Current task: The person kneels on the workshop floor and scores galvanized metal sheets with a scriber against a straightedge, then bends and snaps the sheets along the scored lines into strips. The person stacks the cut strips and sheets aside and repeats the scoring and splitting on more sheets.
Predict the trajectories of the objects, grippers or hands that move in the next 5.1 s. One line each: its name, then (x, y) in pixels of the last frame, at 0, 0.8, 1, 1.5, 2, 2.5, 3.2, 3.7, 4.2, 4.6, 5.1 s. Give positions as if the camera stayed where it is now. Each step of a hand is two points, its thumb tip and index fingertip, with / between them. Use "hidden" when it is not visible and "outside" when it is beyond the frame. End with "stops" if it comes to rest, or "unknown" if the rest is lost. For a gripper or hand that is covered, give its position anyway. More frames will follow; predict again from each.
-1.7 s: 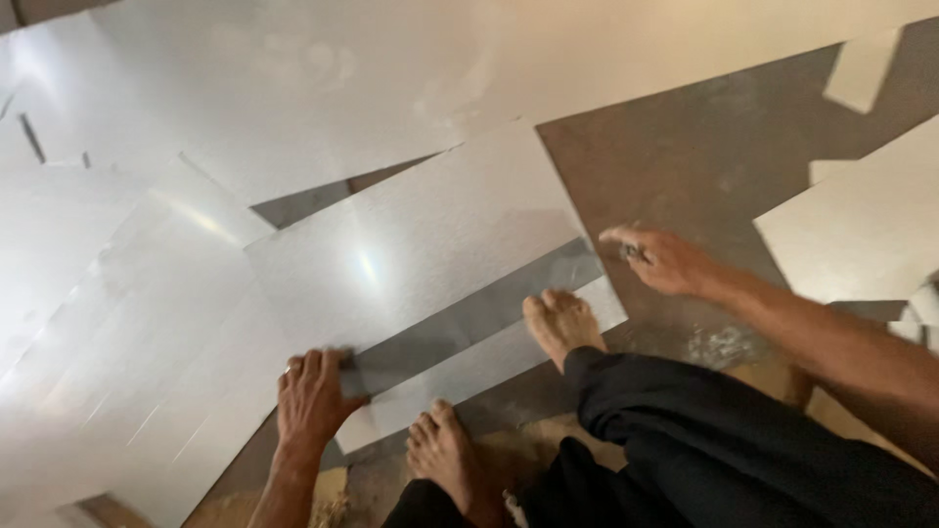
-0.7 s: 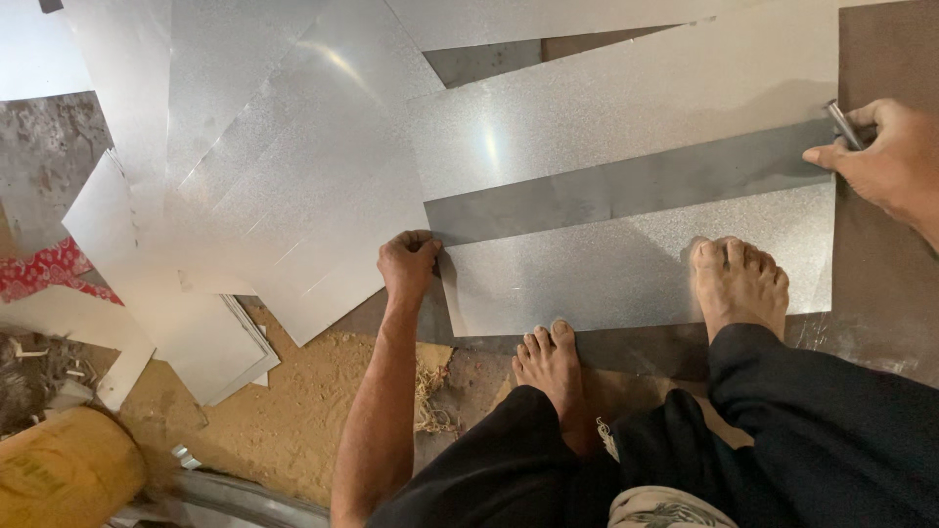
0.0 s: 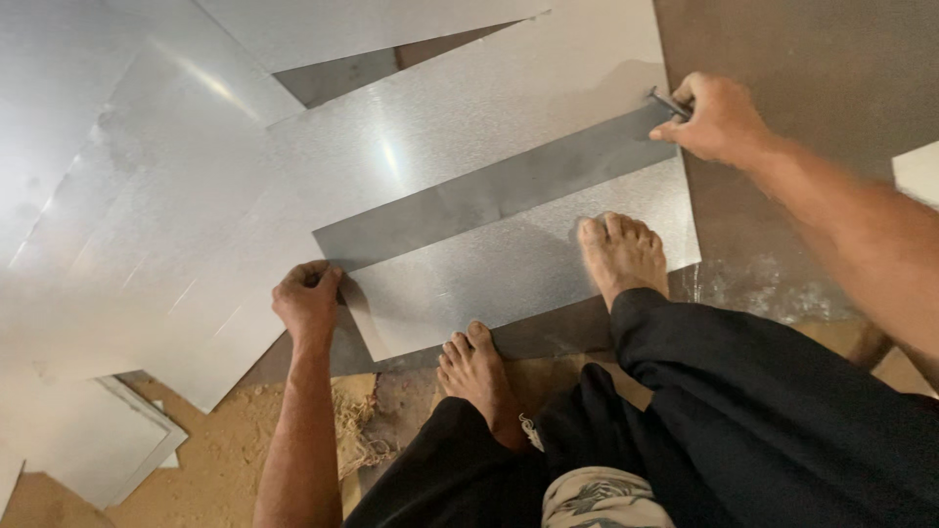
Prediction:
dark gray metal straightedge strip: (496, 194) (491, 195) (490, 193) (493, 179) (541, 165) (479, 196) (496, 193) (483, 125) (496, 130) (501, 129) (484, 139)
metal scriber: (671, 104) (665, 105) (666, 105) (559, 62) (343, 196) (760, 113) (743, 123) (712, 75) (691, 42) (690, 43) (690, 50)
left hand: (336, 267)/(324, 262) (332, 269)/(318, 258) (361, 271)/(383, 224) (398, 249)/(417, 194) (400, 258)/(417, 208) (383, 270)/(415, 213) (369, 265)/(346, 213) (321, 203)/(285, 188) (308, 218)/(300, 212) (312, 223)/(305, 217) (312, 228)/(305, 220)
right hand: (644, 134)/(674, 103) (639, 137)/(674, 98) (642, 139)/(675, 100) (545, 56)/(548, 78) (320, 203)/(330, 215) (759, 113)/(733, 125) (735, 144)/(702, 120) (649, 59)/(669, 41) (645, 71)/(676, 51) (634, 80)/(667, 61) (651, 87)/(691, 53)

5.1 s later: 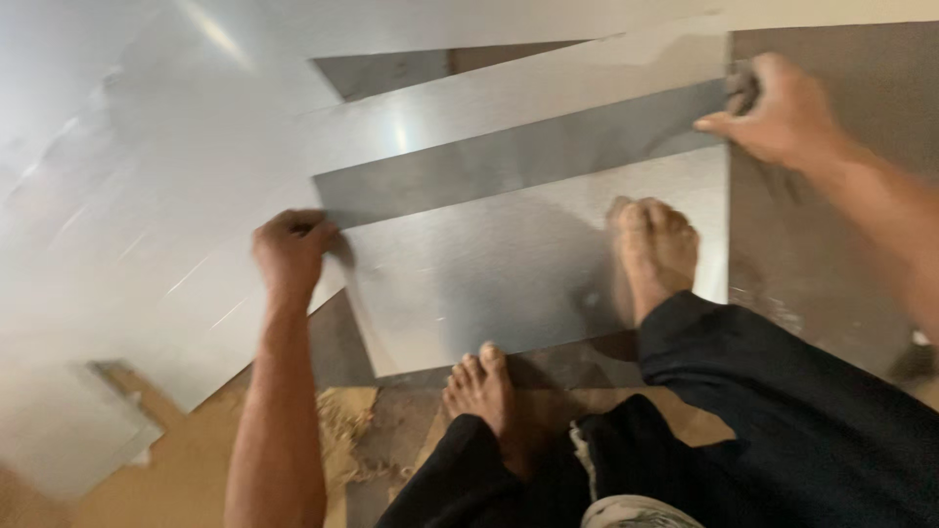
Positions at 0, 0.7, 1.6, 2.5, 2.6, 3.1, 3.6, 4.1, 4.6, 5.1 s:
dark gray metal straightedge strip: (521, 155) (512, 162) (515, 152) (519, 168) (508, 158) (495, 157) (497, 155) (536, 147) (437, 238) (200, 467)
metal scriber: (742, 94) (722, 92) (669, 60) (460, 124) (624, 96) (791, 137) (797, 143) (833, 295) hidden hidden
left hand: (328, 224)/(320, 215) (328, 229)/(314, 220) (355, 200)/(356, 172) (406, 212)/(429, 164) (401, 214)/(431, 165) (388, 225)/(424, 170) (387, 225)/(425, 170) (398, 224)/(372, 151) (392, 369)/(381, 362) (308, 523)/(306, 508)
right hand: (697, 125)/(742, 96) (686, 128)/(727, 93) (645, 87)/(718, 88) (433, 123)/(436, 141) (604, 85)/(588, 105) (789, 132)/(763, 146) (782, 132)/(758, 158) (679, 192)/(681, 209) (555, 253)/(568, 256) (593, 313)/(601, 307)

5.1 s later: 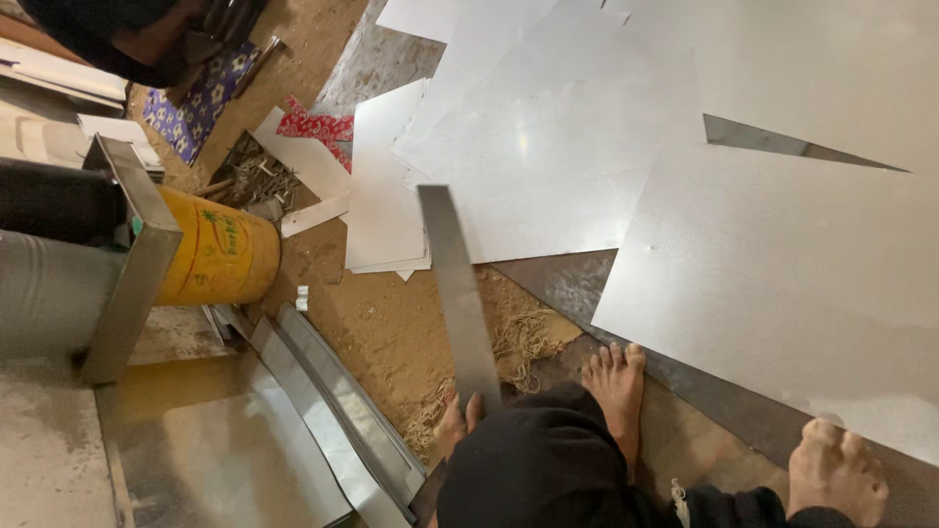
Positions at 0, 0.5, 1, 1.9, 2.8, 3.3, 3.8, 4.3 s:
dark gray metal straightedge strip: (459, 301) (386, 341) stops
wide galvanized metal sheet: (800, 286) (800, 286) (643, 169) outside stops
stack of cut metal sheets: (384, 183) (384, 183) (387, 176) (196, 232) outside outside stops
left hand: (472, 397)/(468, 393) (410, 344)/(401, 346) (394, 251)/(415, 262) (550, 307)/(549, 283) (766, 179)/(766, 170) (751, 407)/(744, 388) (754, 423)/(743, 396) (523, 371)/(497, 362)
right hand: (818, 440)/(829, 441) (624, 344)/(607, 346) (630, 346)/(616, 349) (773, 402)/(804, 411) outside outside outside (755, 432)/(791, 437)

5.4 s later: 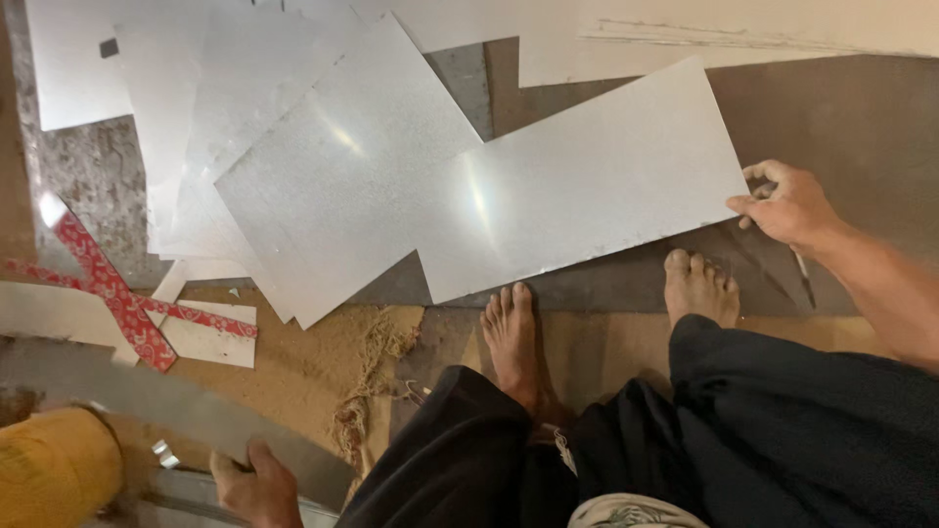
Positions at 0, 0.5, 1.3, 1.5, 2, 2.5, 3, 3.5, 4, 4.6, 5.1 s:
dark gray metal straightedge strip: (183, 411) (610, 221) (577, 245) (576, 244) (580, 262) (582, 270) (565, 261) (560, 275) (557, 279) (570, 265) (585, 271)
metal scriber: (794, 252) (747, 218) (747, 243) (763, 252) (804, 270) (744, 208) (639, 204) (470, 249) (470, 246) (850, 243) (748, 251)
left hand: (502, 314)/(495, 274) (496, 259)/(500, 246) (435, 308)/(419, 305) (449, 314)/(414, 286) (438, 315)/(419, 303) (431, 318)/(421, 303) (492, 311)/(499, 267) (495, 312)/(501, 272) (491, 312)/(497, 274) (465, 310)/(481, 268) (447, 292)/(440, 264)
right hand: (723, 201)/(737, 177) (725, 236)/(743, 188) (724, 255)/(703, 207) (732, 263)/(713, 213) (743, 282)/(719, 237) (743, 212)/(766, 233) (597, 200)/(604, 206) (441, 242)/(452, 263) (442, 251)/(443, 261) (839, 236)/(818, 232) (729, 267)/(739, 250)

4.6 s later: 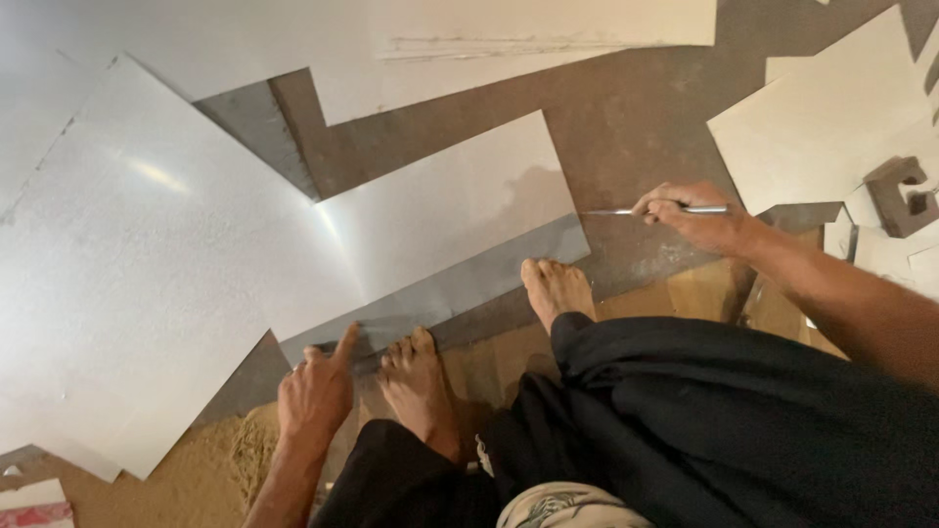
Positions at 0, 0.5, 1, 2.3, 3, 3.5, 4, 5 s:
dark gray metal straightedge strip: (437, 295) (456, 304) (437, 236) (506, 192) (748, 202) stops
metal scriber: (660, 211) (588, 232) (574, 162) (734, 179) hidden hidden outside (629, 225)
shiny silver metal strip: hidden hidden hidden hidden (779, 498) (784, 495) (916, 306) (427, 285)
left hand: (341, 376)/(345, 324) (314, 363)/(295, 335) (286, 334)/(268, 334) (301, 351)/(282, 345) (503, 275)/(488, 276) unknown
right hand: (651, 207)/(635, 206) (578, 252)/(581, 233) (556, 173)/(570, 165) (698, 179)/(709, 176) (774, 466)/(830, 494) (813, 468)/(830, 483) outside (568, 256)/(555, 212)

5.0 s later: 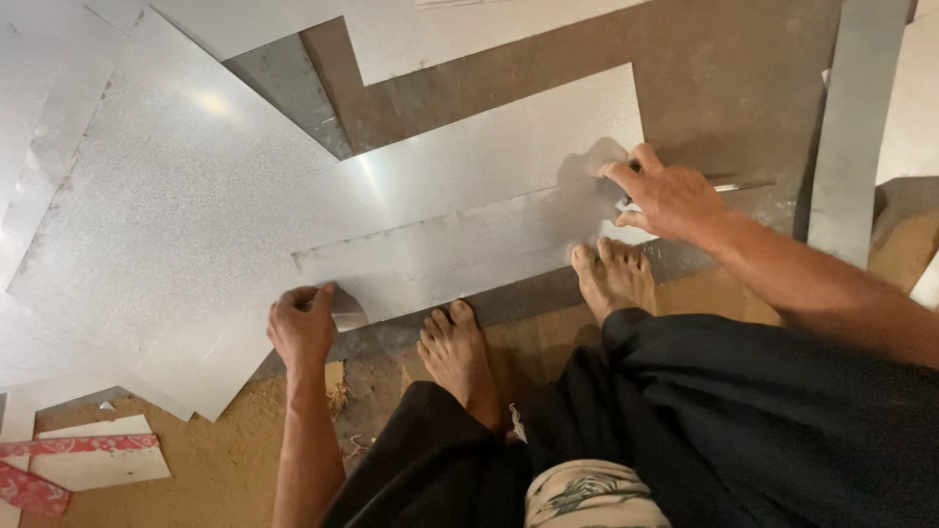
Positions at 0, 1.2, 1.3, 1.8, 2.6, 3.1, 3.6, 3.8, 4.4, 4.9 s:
metal scriber: (690, 195) (713, 259) (731, 263) (687, 222) (718, 229) (718, 208) (394, 246) (345, 278) (720, 203) (683, 197)
shiny silver metal strip: (462, 252) (500, 275) (494, 273) (486, 275) (492, 271) (499, 272) (510, 262) (494, 272) (496, 272) (484, 278)
left hand: (329, 289)/(310, 296) (363, 336)/(350, 342) (355, 334)/(343, 332) (349, 332)/(337, 328) (354, 349)/(337, 337) (363, 349)/(340, 335) (375, 308)/(351, 320) (374, 308)/(350, 322) (369, 318)/(342, 324) (355, 343)/(315, 324)
right hand: (615, 227)/(605, 177) (667, 217)/(677, 201) (675, 220)/(684, 205) (650, 230)/(663, 222) (654, 243)/(645, 203) (651, 229)/(685, 227) (364, 242)/(408, 254) (322, 283)/(344, 289) (715, 208)/(703, 218) (628, 218)/(631, 195)

